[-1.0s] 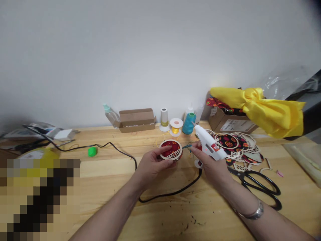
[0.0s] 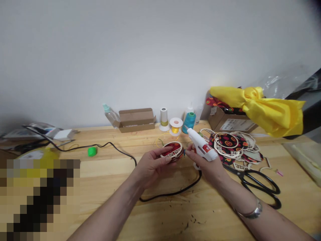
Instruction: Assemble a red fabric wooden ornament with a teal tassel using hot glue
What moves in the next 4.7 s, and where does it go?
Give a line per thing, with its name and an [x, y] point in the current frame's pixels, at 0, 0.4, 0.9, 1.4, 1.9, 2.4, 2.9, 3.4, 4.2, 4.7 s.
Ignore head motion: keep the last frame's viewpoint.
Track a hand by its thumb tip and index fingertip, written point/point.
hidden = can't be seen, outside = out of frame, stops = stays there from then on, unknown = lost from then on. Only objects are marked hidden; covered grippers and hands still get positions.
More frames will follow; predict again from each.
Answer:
round red fabric wooden ornament: [172, 151] [170, 149] [172, 151] [169, 149] [160, 145] [161, 145] [163, 147] [166, 150] [168, 150] [168, 151]
white hot glue gun: [202, 146] [203, 145] [200, 146] [196, 148] [205, 147] [203, 149] [202, 150] [204, 150] [206, 150] [207, 150]
teal tassel with yellow loop: [184, 153] [183, 150] [185, 152] [182, 154] [183, 159] stops
left hand: [174, 159]/[175, 147] [172, 156]/[173, 144] [174, 160]/[174, 146] [172, 156]/[172, 144] [155, 142]/[161, 140] [157, 143]/[163, 141] [161, 147]/[164, 142] [163, 151]/[166, 146] [169, 162]/[170, 146] [169, 159]/[170, 146]
right hand: [186, 150]/[190, 149] [187, 149]/[191, 150] [186, 154]/[188, 152] [184, 155]/[187, 155] [196, 143]/[196, 157] [195, 146]/[195, 158] [194, 147]/[196, 161] [198, 149]/[202, 160] [202, 150]/[205, 162] [202, 152]/[203, 162]

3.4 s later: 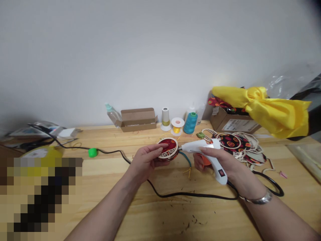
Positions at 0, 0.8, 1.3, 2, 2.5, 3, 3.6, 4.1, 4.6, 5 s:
round red fabric wooden ornament: [167, 149] [169, 150] [170, 150] [170, 150] [170, 149] [169, 148] [165, 144] stops
white hot glue gun: [206, 150] [208, 150] [208, 150] [209, 151] [210, 149] [210, 148] [217, 140] [211, 161] [207, 161] [205, 161]
left hand: [165, 150]/[168, 145] [170, 161]/[172, 145] [170, 158]/[171, 145] [170, 158]/[171, 146] [172, 162]/[172, 145] [171, 158]/[170, 143] [167, 155]/[166, 140] [168, 154]/[167, 139] [166, 154]/[166, 138] [165, 153]/[165, 138]
right hand: [200, 149]/[204, 160] [204, 150]/[207, 162] [204, 152]/[205, 162] [205, 153]/[204, 161] [206, 153]/[204, 161] [204, 150]/[205, 161] [212, 140]/[208, 148] [198, 169]/[200, 173] [195, 168]/[203, 171] [193, 168]/[202, 171]

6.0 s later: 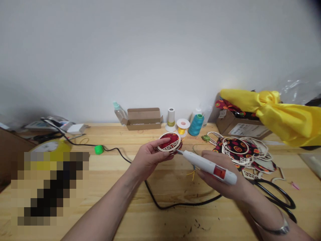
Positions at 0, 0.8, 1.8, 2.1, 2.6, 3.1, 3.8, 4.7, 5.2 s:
round red fabric wooden ornament: [170, 143] [170, 143] [171, 144] [170, 144] [170, 143] [158, 133] [147, 128] [171, 146] [171, 145]
white hot glue gun: [209, 166] [207, 168] [207, 167] [207, 168] [210, 166] [203, 156] [195, 171] [216, 147] [210, 140]
teal tassel with yellow loop: [194, 168] [194, 168] [194, 168] [194, 168] [194, 168] [194, 168] [180, 157] [195, 165] [196, 165]
left hand: [171, 153]/[171, 139] [173, 154]/[172, 140] [173, 155]/[172, 140] [173, 154]/[172, 140] [173, 154]/[172, 140] [161, 140]/[159, 130] [151, 134]/[149, 124] [175, 152]/[172, 142] [174, 152]/[172, 142]
right hand: [199, 172]/[208, 175] [198, 174]/[207, 177] [199, 172]/[207, 176] [199, 172]/[208, 177] [200, 170]/[209, 175] [200, 162]/[203, 161] [196, 172]/[193, 172] [196, 157]/[200, 156] [190, 151]/[192, 152]

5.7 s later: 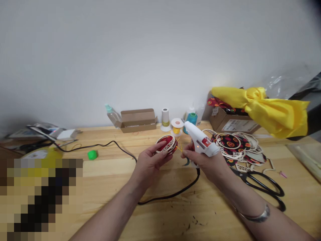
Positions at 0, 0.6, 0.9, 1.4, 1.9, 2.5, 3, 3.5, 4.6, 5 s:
white hot glue gun: [201, 140] [199, 140] [199, 140] [197, 140] stops
teal tassel with yellow loop: [188, 161] [187, 163] [187, 164] [186, 166] [187, 166] [186, 169] [188, 169] [190, 169] [186, 166] [185, 167]
left hand: [168, 151]/[167, 142] [170, 152]/[167, 142] [170, 152]/[168, 142] [171, 152]/[168, 142] [171, 153]/[168, 142] [172, 154]/[169, 143] [173, 156]/[170, 143] [173, 156]/[170, 143] [172, 155]/[170, 143] [170, 152]/[171, 144]

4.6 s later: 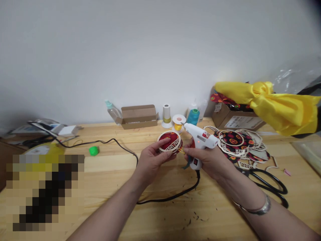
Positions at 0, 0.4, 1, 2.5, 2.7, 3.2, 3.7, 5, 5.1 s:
round red fabric wooden ornament: [169, 142] [170, 142] [168, 142] [167, 141] [166, 141] [170, 145] [180, 156] [179, 155] [175, 151]
teal tassel with yellow loop: [188, 163] [187, 164] [184, 166] [182, 168] [181, 166] [185, 174] [184, 185] [184, 185] [184, 182]
left hand: [173, 151]/[171, 139] [171, 149]/[172, 140] [171, 149]/[169, 140] [170, 148]/[168, 139] [169, 147]/[167, 139] [173, 153]/[172, 142] [181, 167]/[182, 159] [180, 157]/[181, 158] [176, 153]/[177, 155]
right hand: [183, 149]/[189, 149] [183, 149]/[187, 148] [181, 150]/[186, 151] [179, 149]/[182, 151] [181, 146]/[185, 147] [184, 144]/[186, 143] [183, 152]/[186, 145] [184, 149]/[190, 149] [188, 142]/[190, 144]

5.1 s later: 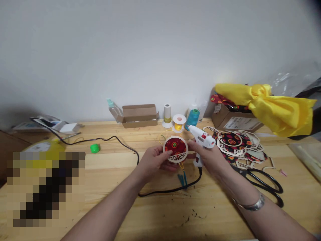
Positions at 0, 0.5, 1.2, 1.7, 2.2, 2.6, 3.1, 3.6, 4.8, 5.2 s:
round red fabric wooden ornament: [176, 149] [164, 139] [166, 141] [167, 141] [169, 142] [170, 143] [171, 145] [174, 147] stops
white hot glue gun: [201, 138] [183, 147] [184, 140] [184, 140] [184, 140] [184, 140] [184, 140] [184, 140] hidden hidden
teal tassel with yellow loop: [183, 179] [181, 166] [184, 173] [184, 175] [184, 175] [184, 175] [186, 172] stops
left hand: [176, 152]/[177, 153] [165, 141]/[167, 144] [166, 143]/[169, 144] [166, 144]/[170, 145] [169, 145]/[172, 146] [171, 146]/[172, 146] [173, 147]/[173, 147] [175, 151]/[175, 151] [174, 148]/[174, 146] [173, 147]/[173, 144]
right hand: [188, 141]/[190, 144] [182, 155]/[184, 145] [179, 157]/[176, 154] [180, 155]/[177, 155] [181, 156]/[177, 156] [180, 156]/[177, 157] [179, 150]/[181, 152] [178, 152]/[178, 155] [178, 153]/[180, 154] [178, 152]/[178, 151]

